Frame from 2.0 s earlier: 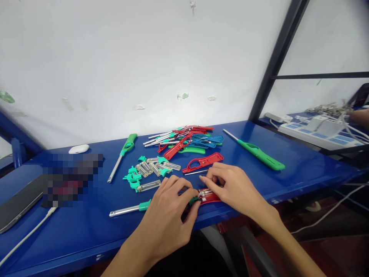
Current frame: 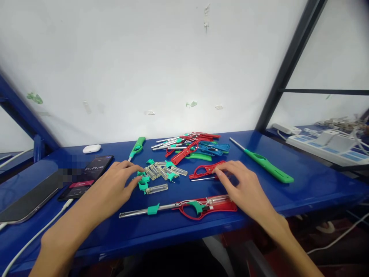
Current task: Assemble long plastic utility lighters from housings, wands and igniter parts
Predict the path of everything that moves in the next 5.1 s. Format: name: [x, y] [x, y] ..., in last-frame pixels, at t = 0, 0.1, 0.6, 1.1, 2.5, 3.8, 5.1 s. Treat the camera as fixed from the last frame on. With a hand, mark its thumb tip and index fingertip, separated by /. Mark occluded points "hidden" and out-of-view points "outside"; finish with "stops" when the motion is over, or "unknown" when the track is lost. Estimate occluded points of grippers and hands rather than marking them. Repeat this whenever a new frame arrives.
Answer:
red housing cover: [183, 154] [183, 154] [183, 154] [183, 154] [190, 163] [202, 179] [210, 205]
left hand: [144, 175]/[145, 172] [144, 176]/[145, 173] [141, 175]/[144, 171] [141, 172]/[145, 170] [141, 167]/[151, 162] [142, 169]/[149, 166] [176, 206]/[180, 209]
right hand: [218, 169]/[214, 173] [213, 165]/[209, 168] [201, 160]/[199, 153] [206, 165]/[205, 160] [192, 156]/[183, 161] [199, 171]/[194, 171] [226, 209]/[222, 194]

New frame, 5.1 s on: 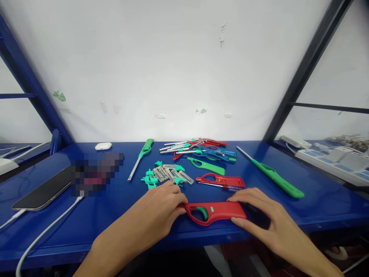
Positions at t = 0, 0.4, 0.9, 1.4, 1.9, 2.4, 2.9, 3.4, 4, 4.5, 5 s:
red utility lighter with metal wand: [203, 212] [204, 213] [205, 214] [205, 214] [201, 201] [204, 200] [203, 196] [210, 202] [213, 203] [209, 201] [206, 200]
red housing cover: [216, 212] [217, 212] [217, 213] [218, 213] [210, 200] [212, 200] [214, 199] [224, 205] [226, 206] [221, 207] [219, 205]
left hand: [184, 208]/[188, 212] [184, 210]/[189, 213] [185, 209]/[188, 218] [178, 209]/[186, 216] [182, 201]/[189, 201] [191, 199]/[196, 196] [174, 190]/[182, 190] [185, 190]/[198, 190] [188, 190]/[203, 189] [188, 185]/[199, 183] [187, 186]/[196, 181]
right hand: [234, 217]/[231, 202] [235, 217]/[231, 203] [234, 216]/[226, 204] [234, 216]/[230, 205] [216, 204]/[211, 199] [221, 206]/[215, 200] [225, 204]/[220, 197] [225, 205]/[218, 202] [227, 204]/[217, 202] [226, 213]/[209, 184] [221, 212]/[208, 185]

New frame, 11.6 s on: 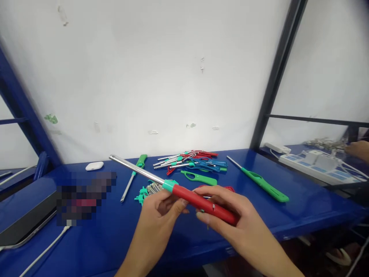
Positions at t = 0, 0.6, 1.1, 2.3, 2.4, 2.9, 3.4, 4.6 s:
red utility lighter with metal wand: hidden hidden [221, 164] [250, 180] [249, 182] [267, 189] stops
red housing cover: [205, 205] [202, 198] [226, 179] [258, 184] [257, 186] [263, 189] [271, 194] [271, 194]
green housing half: [201, 178] [201, 178] [201, 178] [201, 178] [201, 178] [201, 178] [198, 177] [186, 193]
left hand: [194, 195]/[194, 197] [189, 196]/[187, 203] [178, 186]/[181, 201] [145, 181]/[143, 194] [144, 186]/[141, 201] [156, 198]/[160, 202] [151, 196]/[155, 198] [164, 199]/[170, 192]
right hand: [198, 214]/[194, 195] [204, 200]/[192, 210] [228, 181]/[222, 193] [258, 181]/[263, 189] [260, 182]/[265, 188] [221, 177]/[221, 181] [194, 181]/[192, 174] [182, 187]/[180, 187]

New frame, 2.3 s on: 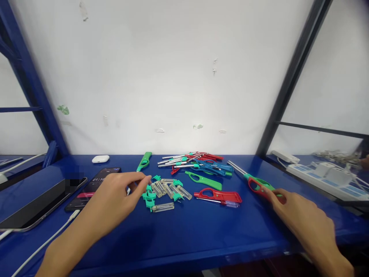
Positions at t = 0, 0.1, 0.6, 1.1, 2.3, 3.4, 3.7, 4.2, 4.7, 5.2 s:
red utility lighter with metal wand: [258, 187] [257, 189] [281, 198] stops
red housing cover: [264, 192] [263, 194] [270, 198] [279, 203] stops
green housing half: [205, 181] [205, 181] [205, 181] [202, 179] [191, 194] [203, 181] stops
blue housing half: [219, 166] [219, 166] [219, 166] hidden hidden [209, 167] [213, 164] [213, 162] [211, 153] [221, 145]
left hand: [152, 179]/[148, 191] [150, 183]/[146, 197] [162, 196]/[165, 200] [157, 194]/[160, 196] [169, 198]/[175, 191] [157, 189]/[158, 187] [155, 189]/[158, 186] [157, 189]/[159, 185] stops
right hand: [265, 189]/[269, 197] [267, 190]/[271, 197] [227, 182]/[225, 185] [198, 183]/[196, 176] [188, 188]/[185, 187] [206, 168]/[205, 162] [212, 163]/[210, 157] [207, 161]/[205, 154] [209, 156]/[207, 150] [218, 145]/[216, 141]

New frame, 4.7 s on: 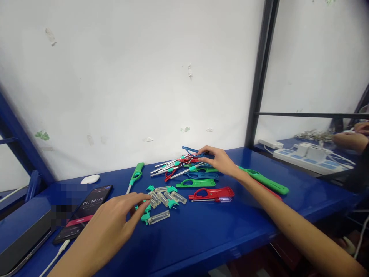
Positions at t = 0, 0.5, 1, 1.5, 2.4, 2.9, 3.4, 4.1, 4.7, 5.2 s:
blue housing half: [199, 154] [209, 145] [191, 205] [197, 227] [193, 229] [193, 229] [193, 229] [193, 229] [193, 229] [190, 234]
metal wand with green collar and wires: [192, 175] [192, 175] [192, 175] [192, 175] [193, 181] [179, 172] [135, 216] [143, 238] [148, 243] [153, 237]
left hand: [150, 202]/[153, 197] [151, 202]/[154, 198] [160, 207]/[162, 191] [176, 249]/[182, 233] [175, 224]/[181, 222] [166, 202]/[174, 189] [154, 210]/[166, 204] [149, 236]/[165, 225] [151, 240]/[164, 241] [159, 238]/[169, 238]
right hand: [198, 158]/[196, 152] [205, 145]/[203, 141] [207, 212]/[199, 199] [199, 176]/[196, 172] [199, 181]/[196, 174] [195, 171]/[195, 170] [178, 217]/[169, 199] [178, 224]/[177, 228] [184, 228]/[181, 231] [187, 224]/[183, 232]

